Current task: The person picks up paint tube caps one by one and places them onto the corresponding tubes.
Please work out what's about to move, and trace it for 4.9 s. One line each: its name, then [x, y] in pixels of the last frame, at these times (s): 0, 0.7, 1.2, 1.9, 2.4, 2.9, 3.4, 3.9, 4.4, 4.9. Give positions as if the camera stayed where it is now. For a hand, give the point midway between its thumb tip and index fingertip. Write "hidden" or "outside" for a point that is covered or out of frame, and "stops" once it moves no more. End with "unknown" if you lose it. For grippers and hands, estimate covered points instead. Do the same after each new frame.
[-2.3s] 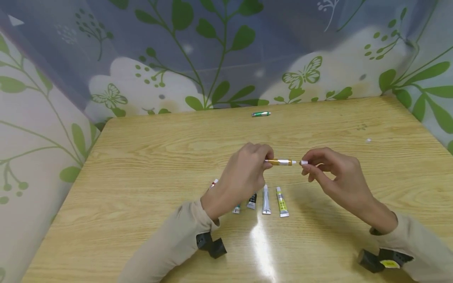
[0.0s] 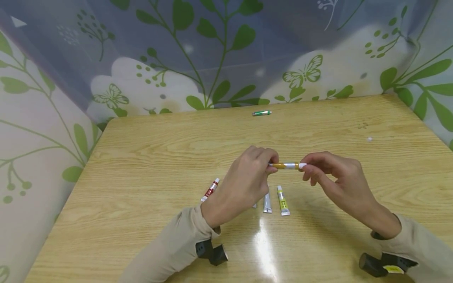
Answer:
left hand: [273, 165] [273, 165] [271, 164] [273, 164] [275, 164] [275, 165] [276, 165] [277, 162] [277, 160] [283, 168]

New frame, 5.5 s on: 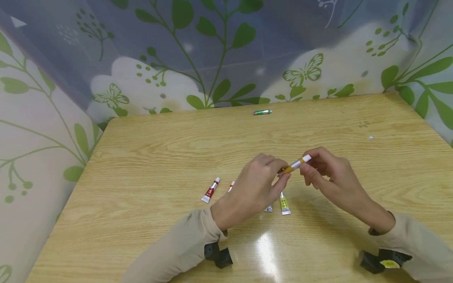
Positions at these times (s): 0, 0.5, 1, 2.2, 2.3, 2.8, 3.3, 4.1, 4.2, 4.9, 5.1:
ochre paint tube: [292, 167] [300, 176] [297, 195] [298, 200] stops
small white tube cap: [306, 158] [306, 161] [296, 180] [290, 186] stops
bright green paint tube: [263, 112] [263, 112] [263, 112] [263, 112] [263, 112] [265, 112] [265, 114] [261, 122] [260, 123] [262, 122] [265, 125]
small white tube cap: [371, 138] [371, 138] [371, 138] [371, 138] [371, 138] [371, 138] [371, 138] [367, 138] [365, 140] [360, 143] [352, 143]
left hand: [286, 171] [285, 179] [268, 171] [253, 126] [255, 124] [259, 117] [257, 117] [255, 123] [254, 123] [257, 126] [258, 129]
right hand: [298, 164] [298, 171] [294, 186] [294, 189] [299, 184] [338, 154] [371, 142] [358, 139] [356, 140] [351, 143] [345, 144]

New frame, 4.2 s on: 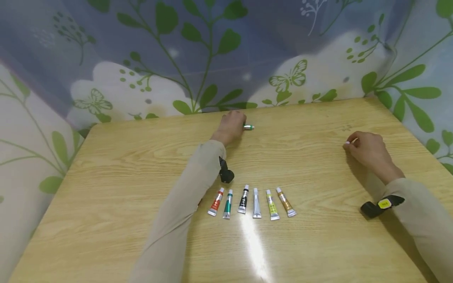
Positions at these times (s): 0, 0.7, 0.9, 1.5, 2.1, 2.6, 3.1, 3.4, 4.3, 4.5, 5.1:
bright green paint tube: [247, 127] [249, 127] [251, 130] [255, 141] [255, 150] [254, 161] [255, 171] [256, 175] [256, 180] stops
small white tube cap: [348, 143] [342, 147] [335, 147] [317, 149] [302, 154] [288, 161] [278, 168] [274, 174] [271, 179] stops
left hand: [242, 128] [244, 131] [246, 133] [249, 143] [250, 152] [249, 162] [249, 171] [250, 174] [251, 180] stops
right hand: [340, 143] [335, 146] [330, 147] [312, 149] [297, 155] [286, 162] [277, 168] [275, 174] [272, 176] stops

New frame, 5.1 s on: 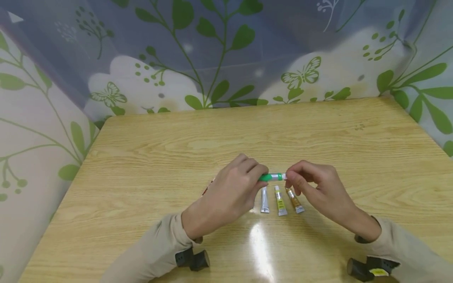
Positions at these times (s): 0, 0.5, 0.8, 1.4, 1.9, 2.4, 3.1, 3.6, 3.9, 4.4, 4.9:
bright green paint tube: [270, 177] [269, 176] [270, 177] [269, 175] [269, 174] [271, 175] [273, 176] [279, 176] [281, 167] [296, 163] [315, 183]
small white tube cap: [285, 176] [285, 174] [285, 176] [286, 174] [285, 173] [285, 174] [289, 174] [292, 173] [294, 160] [306, 151] [312, 171]
right hand: [283, 174] [281, 174] [283, 174] [282, 173] [280, 173] [282, 174] [286, 172] [288, 172] [285, 167] [294, 162] [309, 176]

